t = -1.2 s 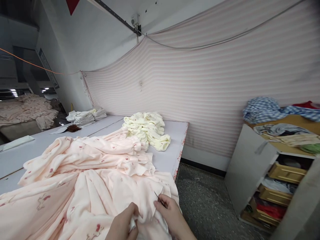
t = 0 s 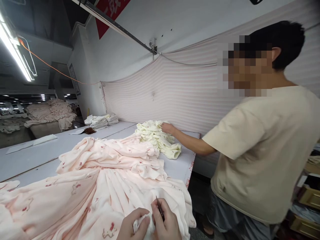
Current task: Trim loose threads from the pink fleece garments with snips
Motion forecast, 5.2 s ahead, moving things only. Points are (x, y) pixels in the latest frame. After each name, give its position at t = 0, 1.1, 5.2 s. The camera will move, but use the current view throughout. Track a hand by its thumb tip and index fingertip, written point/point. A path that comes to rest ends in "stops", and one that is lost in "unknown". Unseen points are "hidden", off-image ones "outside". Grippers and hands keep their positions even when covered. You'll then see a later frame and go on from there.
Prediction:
small black thread snips: (161, 209) (148, 212) (178, 206)
pink fleece garments: (110, 193) (104, 203) (132, 172)
left hand: (148, 215)/(151, 220) (144, 209)/(144, 211) unknown
right hand: (154, 204)/(152, 210) (147, 209)/(145, 218) (179, 208)/(176, 212)

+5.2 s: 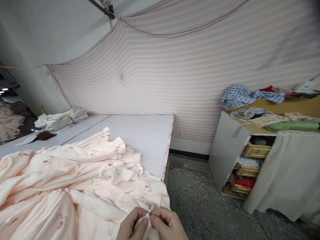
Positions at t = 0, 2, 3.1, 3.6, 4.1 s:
small black thread snips: (151, 214) (163, 194) (155, 215) (159, 210) (146, 219)
pink fleece garments: (85, 193) (76, 207) (74, 207) (74, 206) (71, 203)
right hand: (151, 217)/(149, 221) (157, 194)/(158, 203) (157, 219)/(155, 208) (154, 211)/(150, 207) (140, 221)/(137, 216)

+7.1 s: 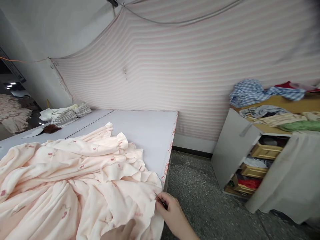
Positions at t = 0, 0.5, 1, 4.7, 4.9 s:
small black thread snips: (162, 201) (161, 226) (153, 219) (143, 159) (139, 165)
pink fleece garments: (82, 190) (80, 192) (79, 192) (73, 185) (72, 180)
right hand: (159, 201)/(158, 207) (159, 226)/(156, 225) (144, 218)/(146, 229) (139, 159)/(140, 160) (135, 166)/(135, 168)

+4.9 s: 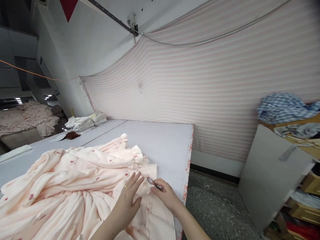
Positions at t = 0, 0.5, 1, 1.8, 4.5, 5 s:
small black thread snips: (155, 185) (154, 209) (161, 208) (151, 227) (151, 168) (147, 167)
pink fleece garments: (90, 193) (89, 194) (87, 198) (79, 210) (97, 165) (94, 166)
left hand: (135, 199)/(143, 182) (145, 203)/(145, 210) (149, 218)/(152, 219) (146, 229)/(146, 234) (129, 166)/(130, 168) (132, 173)/(136, 167)
right hand: (151, 186)/(151, 188) (150, 208)/(147, 204) (152, 205)/(154, 213) (150, 230)/outside (148, 168)/(144, 166) (144, 169)/(143, 169)

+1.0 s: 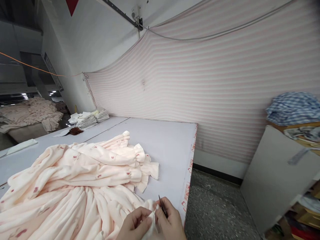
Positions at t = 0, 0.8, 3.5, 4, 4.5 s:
small black thread snips: (163, 207) (153, 226) (154, 166) (149, 165) (148, 163)
pink fleece garments: (90, 193) (82, 205) (100, 161) (97, 162) (95, 162)
left hand: (151, 217)/(153, 218) (148, 228)/(148, 233) (131, 164)/(132, 165) (134, 170)/(138, 165) (134, 168)/(139, 167)
right hand: (154, 204)/(156, 212) (152, 229)/(150, 239) (150, 167)/(147, 164) (147, 167)/(146, 167) (148, 165)/(145, 167)

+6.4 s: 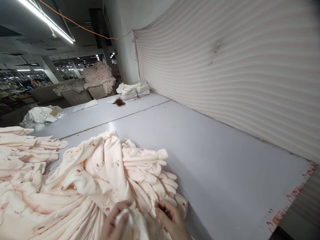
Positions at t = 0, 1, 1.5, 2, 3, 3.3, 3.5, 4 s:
small black thread snips: (164, 211) (150, 173) (145, 189) (150, 187) (153, 195) (152, 202) (153, 200) (164, 209)
pink fleece garments: (105, 187) (106, 173) (105, 174) (105, 177) (106, 179) (106, 181) stops
left hand: (117, 202)/(119, 206) (133, 181)/(134, 186) (133, 193)/(139, 192) unknown
right hand: (156, 206)/(155, 207) (145, 170)/(145, 175) (141, 186)/(139, 182) (142, 181)/(143, 188) (147, 195)/(144, 192) (148, 201)/(143, 205) (149, 199)/(144, 204) (160, 208)/(157, 205)

